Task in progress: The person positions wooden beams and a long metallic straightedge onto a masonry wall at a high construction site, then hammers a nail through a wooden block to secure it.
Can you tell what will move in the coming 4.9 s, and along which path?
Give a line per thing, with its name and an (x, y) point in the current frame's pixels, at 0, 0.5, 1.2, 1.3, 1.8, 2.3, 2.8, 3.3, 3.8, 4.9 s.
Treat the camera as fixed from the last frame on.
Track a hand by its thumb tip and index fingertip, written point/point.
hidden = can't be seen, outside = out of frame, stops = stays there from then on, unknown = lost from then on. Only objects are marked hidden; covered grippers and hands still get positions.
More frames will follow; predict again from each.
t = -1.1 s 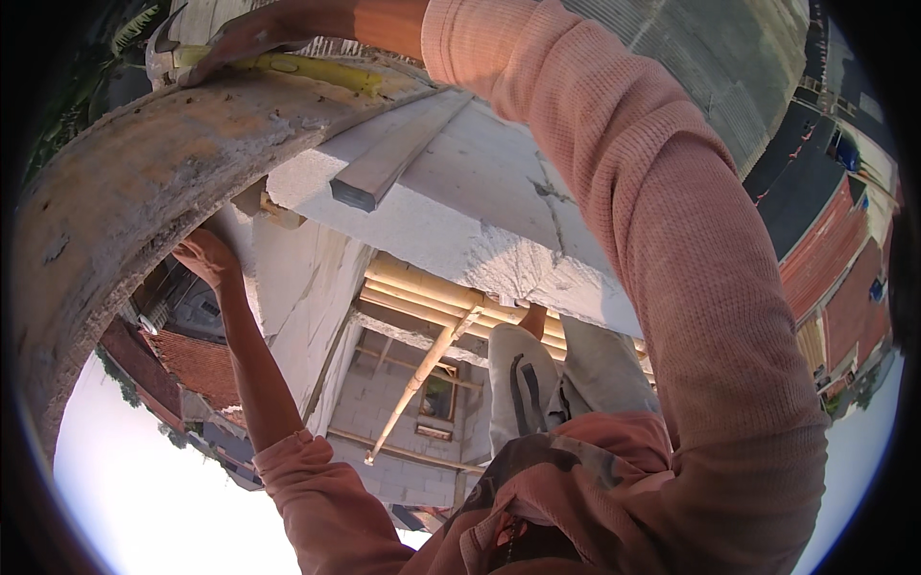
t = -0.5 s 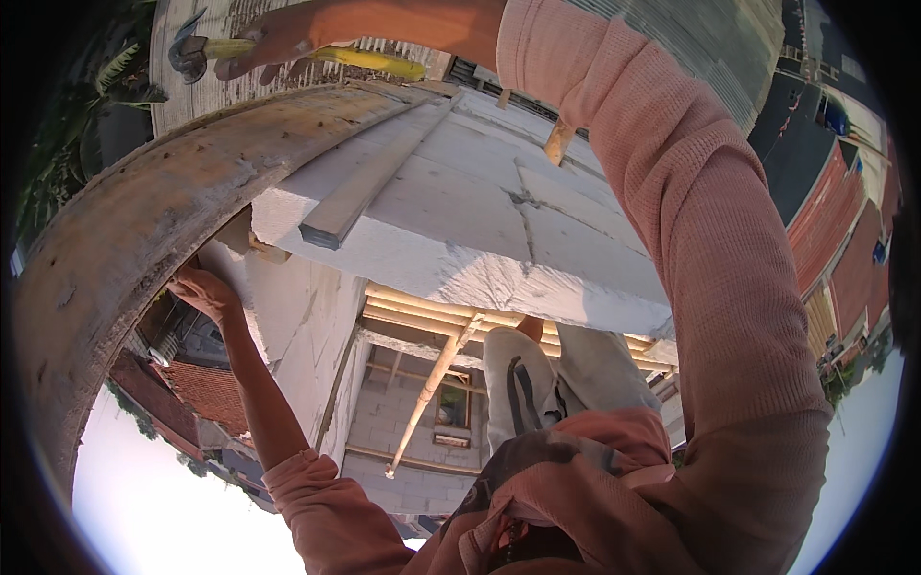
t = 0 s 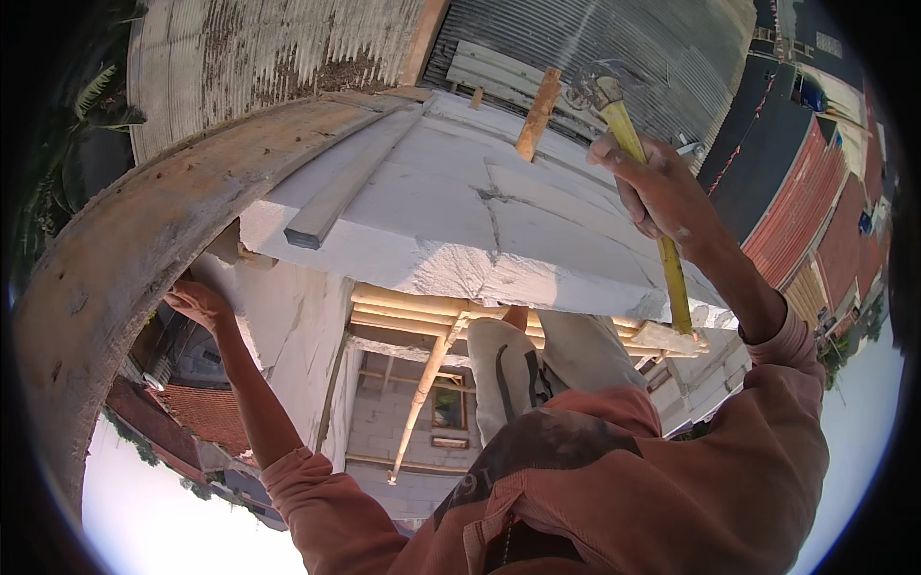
yellow-handled claw hammer: (638, 172) (595, 321) (571, 309) (572, 303) (561, 282) (566, 277) (566, 278) (566, 279) (568, 281) (603, 363)
left hand: (170, 276)/(180, 279) (162, 276)/(163, 261) (154, 254)/(152, 266) (152, 250)/(152, 260) (170, 215)/(155, 238) (177, 209)/(151, 243) (173, 210)/(147, 245) (172, 209)/(147, 246) (177, 214)/(155, 247) (506, 251)/(436, 206)
right hand: (602, 148)/(599, 171) (587, 324)/(595, 301) (563, 319)/(578, 299) (561, 313)/(576, 297) (549, 292)/(559, 279) (546, 293)/(558, 271) (545, 295)/(556, 271) (546, 295)/(557, 267) (552, 296)/(565, 270) (596, 396)/(593, 352)

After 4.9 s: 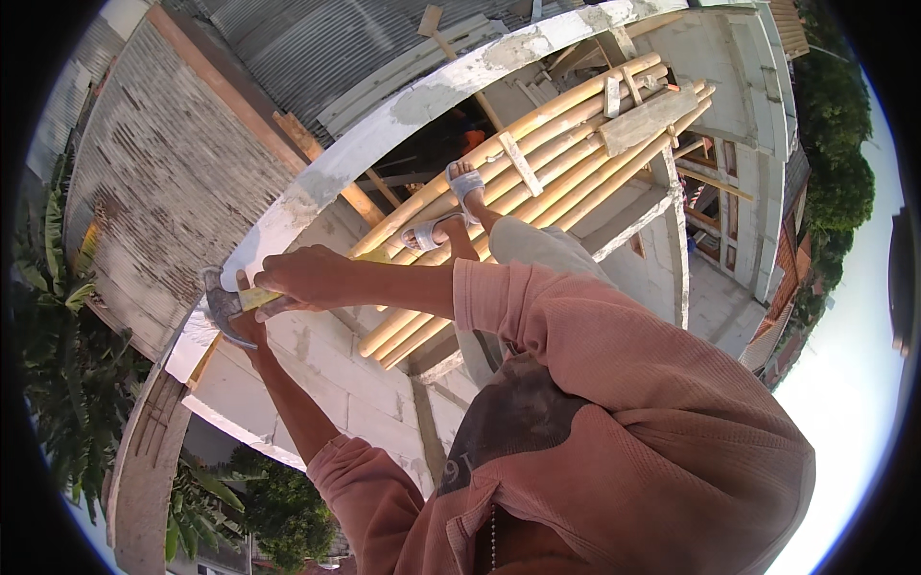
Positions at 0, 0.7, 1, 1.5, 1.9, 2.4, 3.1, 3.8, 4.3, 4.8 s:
yellow-handled claw hammer: (273, 295) (606, 250) (611, 291) (625, 401) (583, 402) (596, 391) (611, 384) (606, 357) (626, 308) (632, 277)
left hand: (240, 285)/(207, 304) (243, 274)/(201, 303) (237, 271)/(195, 304) (237, 257)/(194, 290) (232, 234)/(187, 258) (438, 70)/(397, 24) unknown
right hand: (269, 326)/(271, 294) (596, 252)/(609, 256) (602, 292)/(611, 301) (608, 407)/(611, 395) (573, 409)/(580, 402) (589, 396)/(587, 389) (614, 380)/(599, 379) (616, 352)/(591, 357) (638, 300)/(614, 309) (645, 266)/(623, 272)

